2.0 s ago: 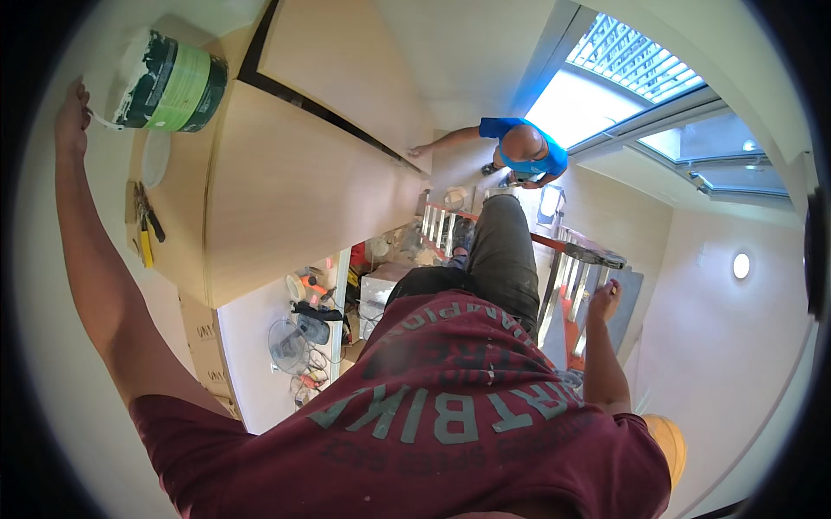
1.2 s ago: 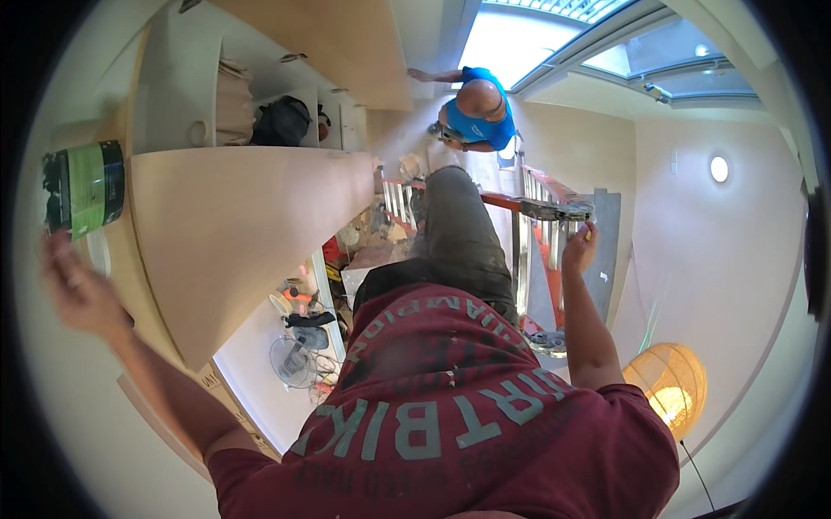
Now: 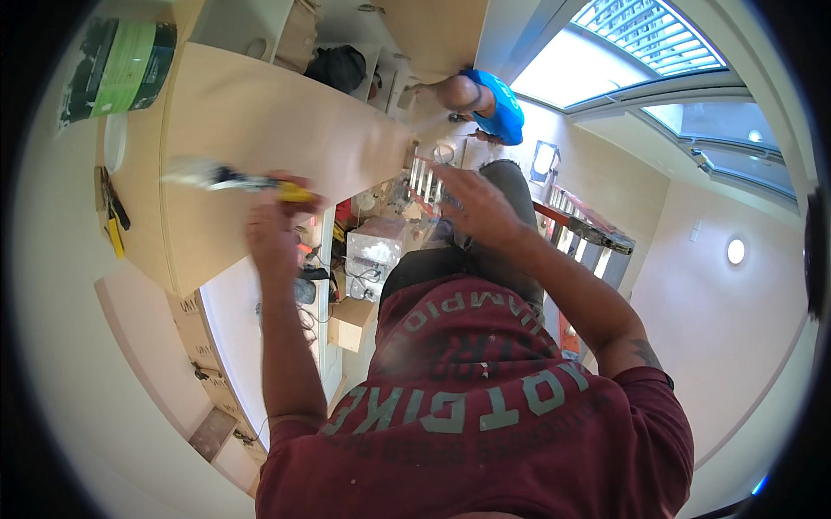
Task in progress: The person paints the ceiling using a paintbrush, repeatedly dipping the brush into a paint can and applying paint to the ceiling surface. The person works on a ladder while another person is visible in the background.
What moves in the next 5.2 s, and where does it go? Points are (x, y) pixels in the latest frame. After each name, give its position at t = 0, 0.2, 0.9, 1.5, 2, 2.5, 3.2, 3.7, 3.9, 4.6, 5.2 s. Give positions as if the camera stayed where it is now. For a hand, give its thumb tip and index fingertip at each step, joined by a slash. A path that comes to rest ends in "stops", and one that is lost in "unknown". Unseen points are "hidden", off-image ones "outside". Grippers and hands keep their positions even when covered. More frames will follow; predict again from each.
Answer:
paintbrush with yellow and dark blue handle: (236, 179) (113, 229) (110, 233) (99, 233) (97, 241) (96, 240) (94, 241) (220, 172) (303, 135) hidden hidden
left hand: (267, 192)/(288, 177) (136, 217)/(153, 188) (126, 212)/(135, 202) (115, 216)/(126, 203) (114, 224)/(126, 207) (111, 221)/(124, 206) (108, 224)/(120, 211) (253, 165)/(277, 153) (327, 140)/(345, 127) (265, 118)/(264, 91) (275, 124)/(276, 97)
right hand: (442, 204)/(435, 171) (479, 175)/(477, 169) (503, 157)/(513, 138) (523, 167)/(526, 160) (519, 167)/(519, 162) (516, 171)/(514, 165) (531, 175)/(529, 168) (378, 168)/(374, 120) (339, 190)/(343, 141) unknown

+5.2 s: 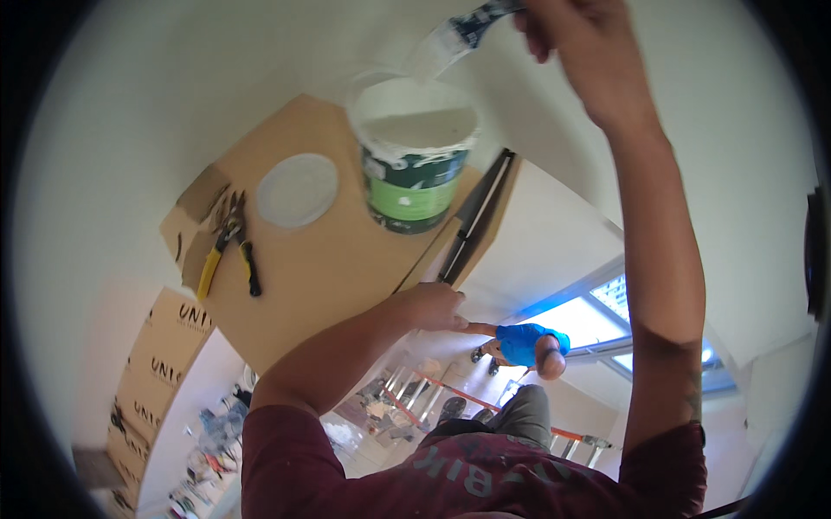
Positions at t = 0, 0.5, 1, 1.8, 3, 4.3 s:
paintbrush with yellow and dark blue handle: (474, 23) (299, 151) (292, 159) (312, 80) hidden hidden
left hand: (463, 326)/(456, 301) (484, 311)/(494, 291) (477, 316)/(499, 286) (459, 296)/(463, 276) (473, 294)/(467, 270) (477, 295)/(470, 270)
right hand: outside/(509, 7) (293, 161)/(305, 150) (284, 144)/(303, 144) (373, 81)/(344, 81) unknown

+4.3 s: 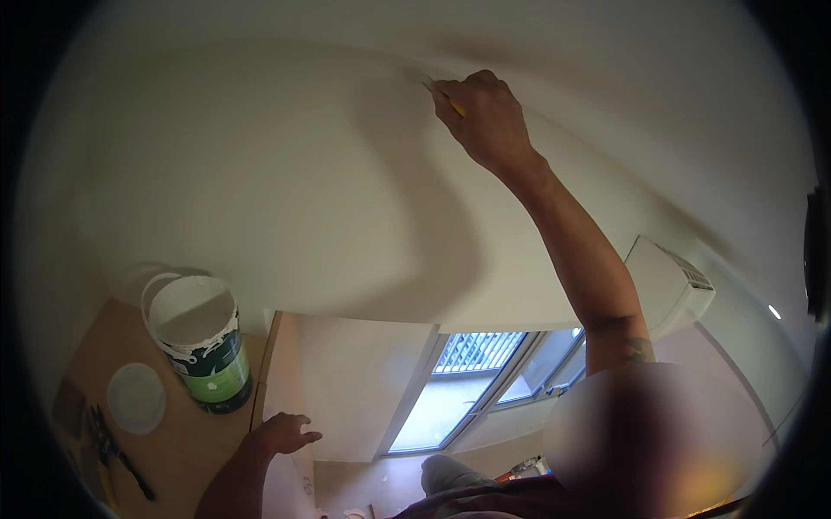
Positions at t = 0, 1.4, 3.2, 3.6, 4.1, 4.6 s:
paintbrush with yellow and dark blue handle: (438, 91) (503, 115) (389, 83) (403, 84) (361, 82) (399, 83)
right hand: (437, 95)/(444, 97) (507, 119)/(509, 125) (383, 89)/(392, 98) (398, 85)/(406, 95) (365, 118)/(366, 102) (401, 116)/(402, 108)

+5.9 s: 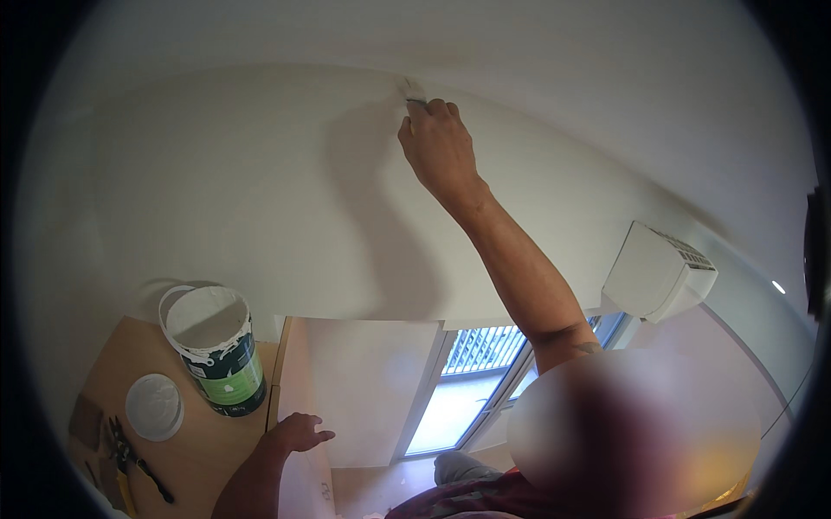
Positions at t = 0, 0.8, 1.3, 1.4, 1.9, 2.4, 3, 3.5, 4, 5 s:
paintbrush with yellow and dark blue handle: (415, 100) (430, 104) (445, 108) (450, 113) (408, 101) (414, 100) (416, 99) (417, 99) (421, 100) (403, 120)
right hand: (412, 122)/(417, 116) (426, 125)/(431, 123) (440, 129)/(446, 125) (440, 131)/(445, 123) (407, 126)/(410, 114) (410, 121)/(415, 119) (411, 120)/(419, 121) (411, 121)/(418, 118) (417, 120)/(424, 120) (448, 131)/(421, 109)

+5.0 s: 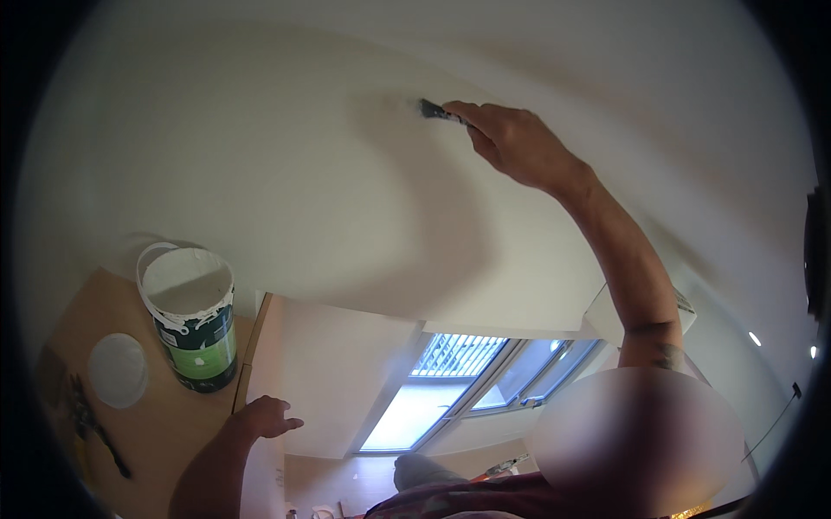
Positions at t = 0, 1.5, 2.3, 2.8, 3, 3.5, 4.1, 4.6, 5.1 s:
paintbrush with yellow and dark blue handle: (432, 110) (447, 81) (455, 85) (460, 87) (462, 88) (464, 88) (469, 91) (476, 96) (483, 100)
right hand: (475, 131)/(453, 104) (466, 89)/(461, 85) (476, 98)/(480, 99) (482, 100)/(488, 106) (486, 102)/(490, 108) (488, 105)/(494, 111) (491, 107)/(499, 114) (498, 112)/(505, 118) (504, 115)/(508, 119)

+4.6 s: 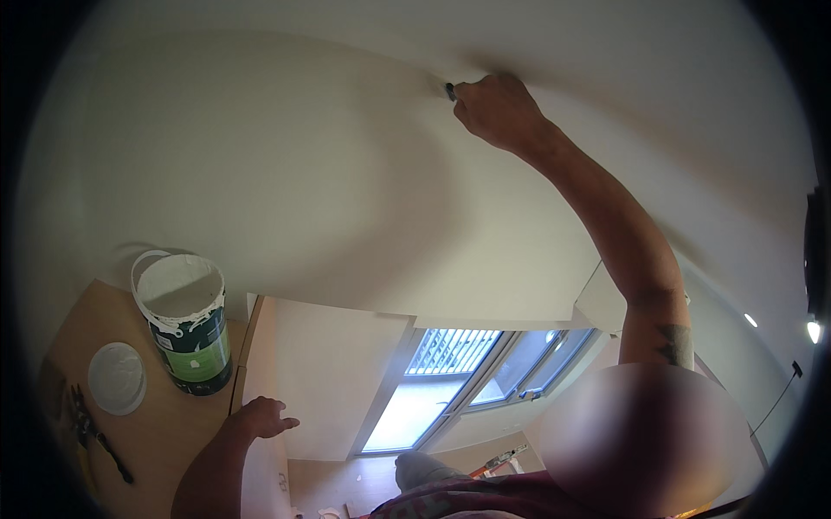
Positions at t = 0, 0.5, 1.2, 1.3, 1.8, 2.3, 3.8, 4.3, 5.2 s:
paintbrush with yellow and dark blue handle: (451, 92) (458, 95) (470, 102) (472, 102) (483, 107) (494, 115) (120, 272) (116, 327) (118, 376)
right hand: (474, 106)/(480, 111) (480, 108)/(484, 113) (490, 112)/(496, 117) (493, 115)/(497, 119) (501, 120)/(505, 125) (511, 128)/(516, 131) (107, 266)/(118, 261) (111, 351)/(113, 348) (116, 356)/(116, 355)

